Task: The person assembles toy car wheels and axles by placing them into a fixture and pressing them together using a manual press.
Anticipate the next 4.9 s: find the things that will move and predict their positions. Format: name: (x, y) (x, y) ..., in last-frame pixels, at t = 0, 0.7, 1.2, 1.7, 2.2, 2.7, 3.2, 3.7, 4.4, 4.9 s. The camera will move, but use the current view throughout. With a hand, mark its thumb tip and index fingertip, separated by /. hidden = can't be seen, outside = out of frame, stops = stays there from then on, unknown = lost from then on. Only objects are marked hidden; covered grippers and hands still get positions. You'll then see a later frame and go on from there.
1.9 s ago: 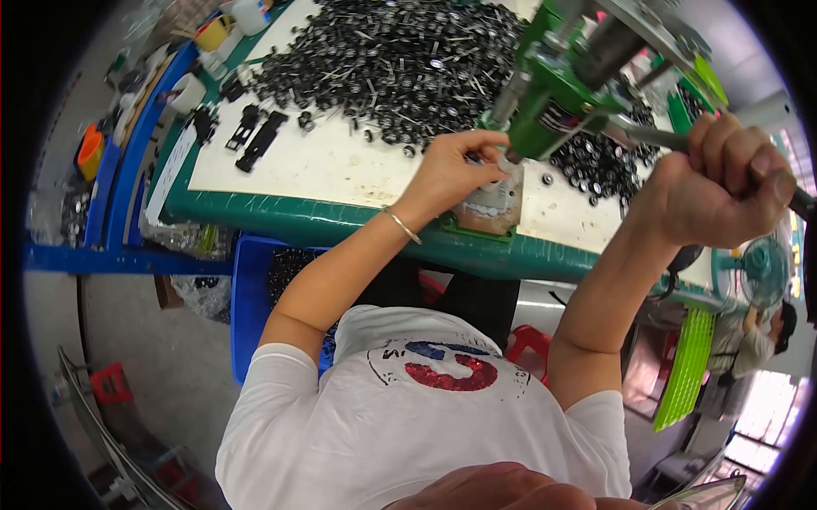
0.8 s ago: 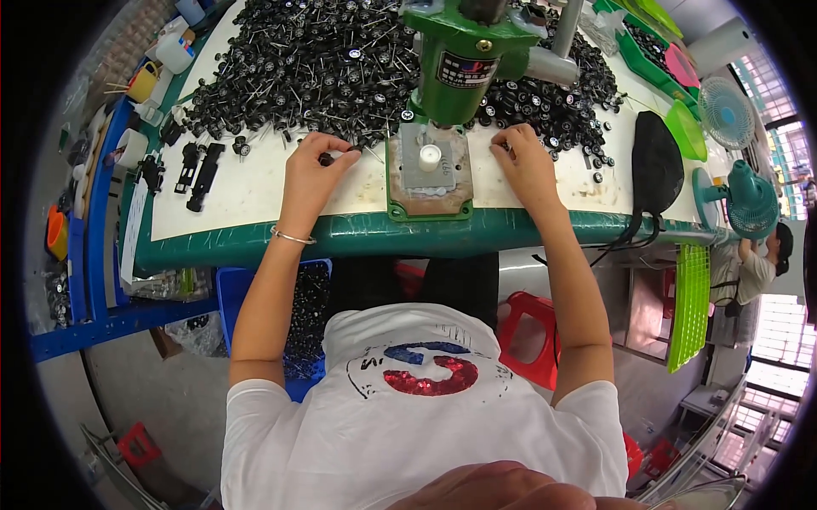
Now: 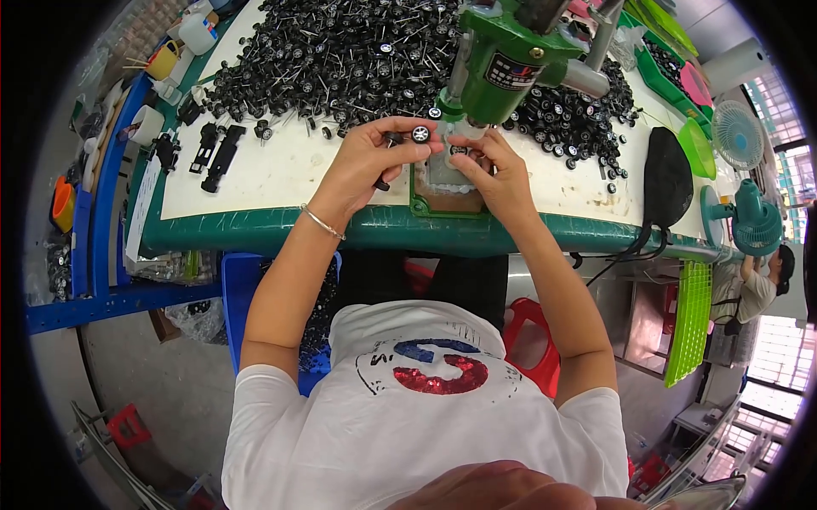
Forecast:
metal press lever: (605, 28) (605, 28) (612, 40) (625, 67) (630, 78) (618, 10) (611, 24) stops
axle with black wheel: (386, 163) (413, 147) (432, 136) (429, 139) (434, 141) (361, 143) (371, 144) (337, 159) (359, 148) (421, 139)
axle with black wheel: (420, 135) (466, 140) (463, 145) (463, 146) (462, 143) (361, 158) hidden hidden hidden hidden
black toy wheel: (457, 152) (456, 158) (456, 158) (456, 158) (407, 166) (362, 175) hidden hidden hidden hidden
axle with black wheel: hidden hidden hidden hidden hidden hidden hidden (365, 158) (399, 134) (463, 138)
black toy wheel: hidden hidden hidden hidden hidden hidden hidden (511, 137) (459, 151) (459, 156)
left hand: (428, 149)/(431, 129) (467, 152)/(465, 148) (465, 146)/(466, 136) (465, 148)/(464, 138) (466, 150)/(466, 126) (369, 116)/(369, 114) (381, 143)/(378, 131) (363, 154)/(356, 152) (396, 147)/(396, 141) (463, 148)/(463, 141)
right hand: (454, 164)/(454, 144) (622, 63)/(599, 44) unknown

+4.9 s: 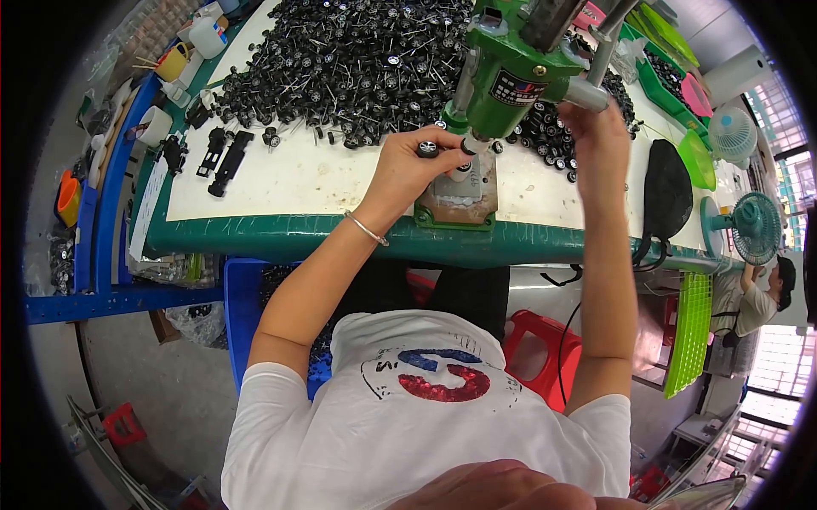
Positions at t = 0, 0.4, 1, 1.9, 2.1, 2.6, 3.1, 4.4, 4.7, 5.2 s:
metal press lever: (609, 32) (608, 40) (620, 72) (612, 51) (615, 25) (600, 49) (600, 49) (600, 49) (600, 49) (607, 54)
axle with black wheel: (426, 149) (434, 148) (429, 152) (424, 144) (372, 133) (389, 159) (363, 171) (410, 145) (425, 144) (419, 142)
axle with black wheel: (467, 149) (472, 149) (467, 153) (461, 144) (400, 152) hidden hidden hidden hidden hidden
black toy wheel: (463, 166) (463, 166) (463, 166) (460, 165) (392, 179) hidden hidden hidden hidden hidden
axle with black wheel: hidden hidden hidden hidden hidden (403, 145) (391, 135) (466, 149) stops
black toy wheel: hidden hidden hidden hidden hidden (497, 147) (471, 157) (462, 167) stops
left hand: (467, 159)/(467, 152) (471, 158)/(472, 153) (465, 160)/(466, 150) (462, 154)/(462, 133) (406, 128)/(396, 119) (403, 165)/(397, 153) (393, 140)/(396, 132) (462, 161)/(459, 159) (474, 160)/(473, 156) (469, 159)/(467, 151)

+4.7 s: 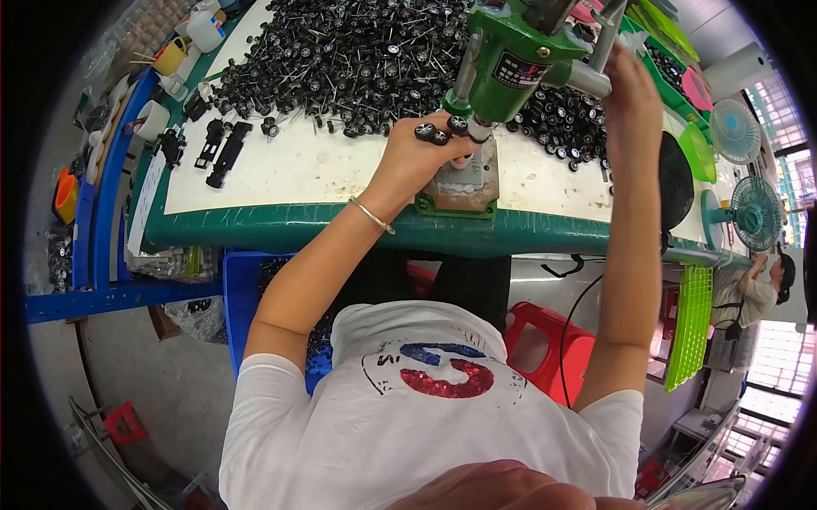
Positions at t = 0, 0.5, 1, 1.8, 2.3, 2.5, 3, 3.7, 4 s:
metal press lever: (610, 28) (608, 43) (628, 57) (620, 23) (604, 39) stops
axle with black wheel: hidden hidden hidden hidden hidden hidden (397, 141) (374, 144) (391, 138)
black toy wheel: hidden hidden hidden hidden hidden hidden (574, 164) (541, 161) (485, 145)
left hand: (475, 147)/(474, 144) (470, 146)/(468, 139) (464, 148)/(462, 142) (463, 141)/(464, 131) (259, 289)/(258, 250) (292, 224)/(290, 201) (404, 146)/(401, 135) (375, 147)/(369, 144) (390, 146)/(388, 137)

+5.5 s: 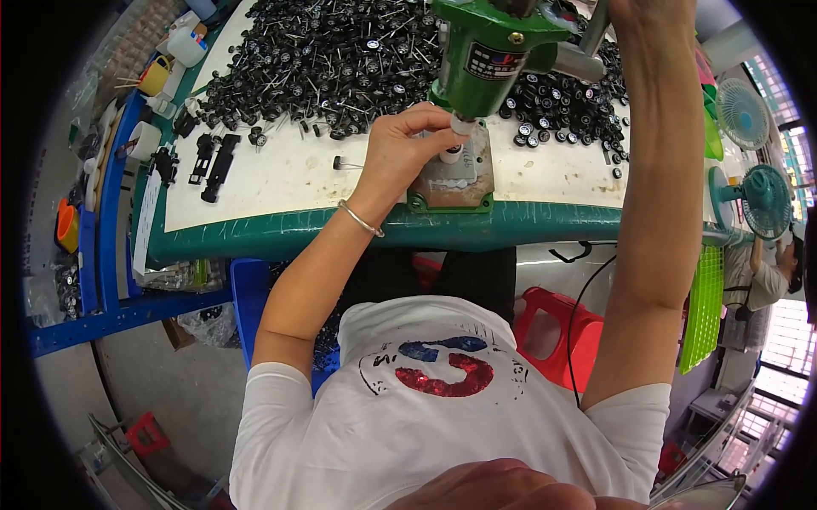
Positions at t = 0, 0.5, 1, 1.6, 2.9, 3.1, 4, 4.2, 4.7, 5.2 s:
metal press lever: (597, 23) (615, 43) (623, 49) outside outside outside (597, 11) (607, 23) (631, 53) outside
axle with black wheel: (456, 134) (458, 135) (458, 133) (312, 164) (368, 152) (393, 138) (423, 133) (423, 134) (423, 139) (403, 117)
axle with black wheel: (342, 163) (342, 163) (342, 163) (344, 166) (406, 134) (437, 125) (459, 134) (460, 134) (460, 136) (421, 114)
left hand: (460, 142)/(464, 129) (460, 143)/(463, 133) (465, 141)/(465, 118) (345, 156)/(332, 154) (405, 148)/(403, 137) (431, 140)/(430, 128) (459, 137)/(460, 128) (460, 138)/(459, 129) (458, 142)/(458, 122) (431, 116)/(430, 109)

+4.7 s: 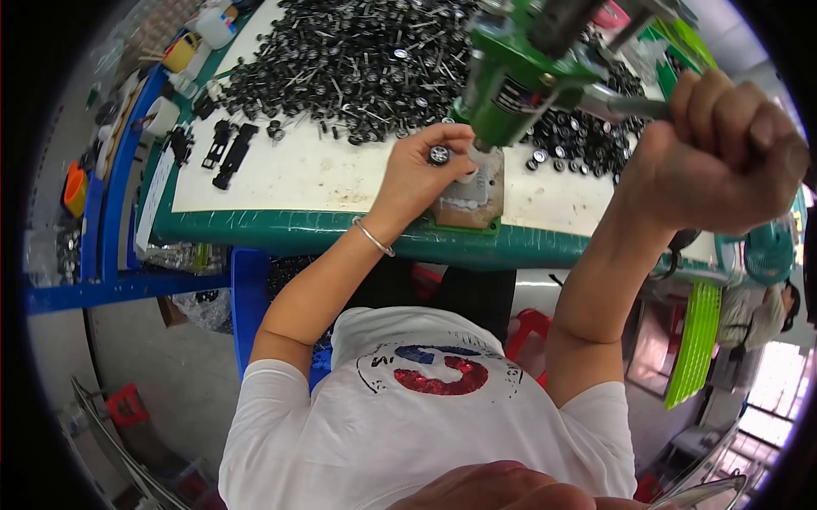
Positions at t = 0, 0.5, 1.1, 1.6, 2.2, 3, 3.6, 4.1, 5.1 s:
metal press lever: (654, 110) (637, 23) (625, 45) (625, 45) (625, 45) (625, 45) (624, 57) (639, 93) (618, 47)
axle with black wheel: (438, 156) (420, 132) (390, 160) (382, 183) (384, 178) (429, 148) (437, 138) (436, 143) (428, 139)
axle with black wheel: (474, 157) (437, 131) hidden hidden hidden hidden hidden hidden hidden
axle with black wheel: hidden hidden hidden (405, 172) (406, 173) (475, 150) (476, 152) (472, 155) (468, 151)
black toy wheel: hidden hidden (538, 155) (532, 154) (490, 160) (477, 165) (466, 168) stops
left hand: (472, 163)/(473, 142) (447, 134)/(447, 126) (401, 155)/(405, 143) (407, 174)/(402, 168) (400, 179)/(403, 164) (475, 165)/(473, 160) (481, 159)/(477, 150) (476, 161)/(473, 150) (471, 158)/(473, 141)

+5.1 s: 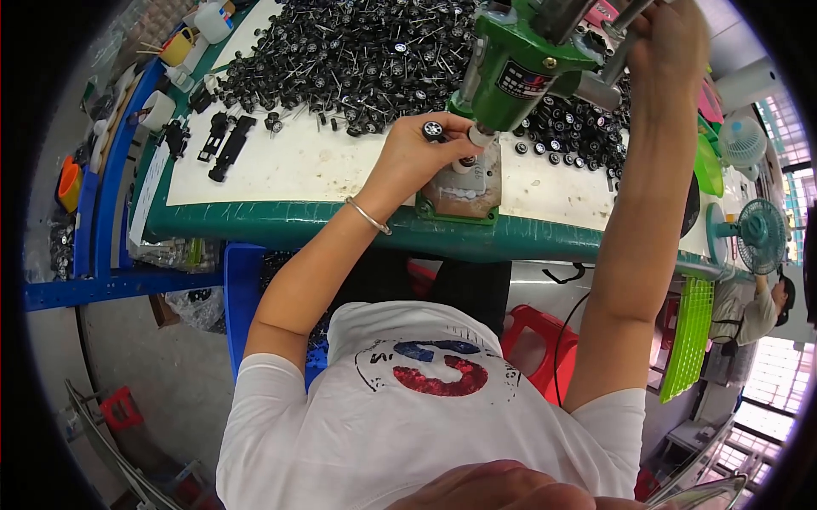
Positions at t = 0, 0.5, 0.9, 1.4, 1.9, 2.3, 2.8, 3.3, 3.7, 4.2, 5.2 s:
metal press lever: (623, 46) (630, 40) (630, 40) (630, 40) (630, 40) (630, 40) (627, 46) (648, 76) (642, 73) (649, 80) (637, 31)
axle with black wheel: (433, 130) (365, 131) (372, 130) (381, 128) (421, 140) (441, 135) (445, 128) (443, 133) (447, 133) (446, 134) (287, 200)
axle with black wheel: (472, 143) (381, 161) hidden hidden hidden hidden hidden hidden hidden hidden hidden
axle with black wheel: hidden hidden (413, 132) (415, 122) (466, 141) (479, 143) (477, 145) (475, 147) (475, 147) (475, 147) (302, 207)
black toy wheel: hidden hidden (523, 149) (469, 151) (471, 159) (471, 159) (471, 159) (471, 159) (471, 159) (471, 159) hidden
left hand: (475, 150)/(477, 134) (400, 133)/(404, 128) (415, 140)/(411, 134) (410, 132)/(411, 129) (460, 155)/(457, 146) (476, 152)/(470, 144) (478, 151)/(474, 138) (475, 152)/(471, 144) (476, 152)/(472, 143) (474, 152)/(471, 143) (303, 227)/(311, 203)

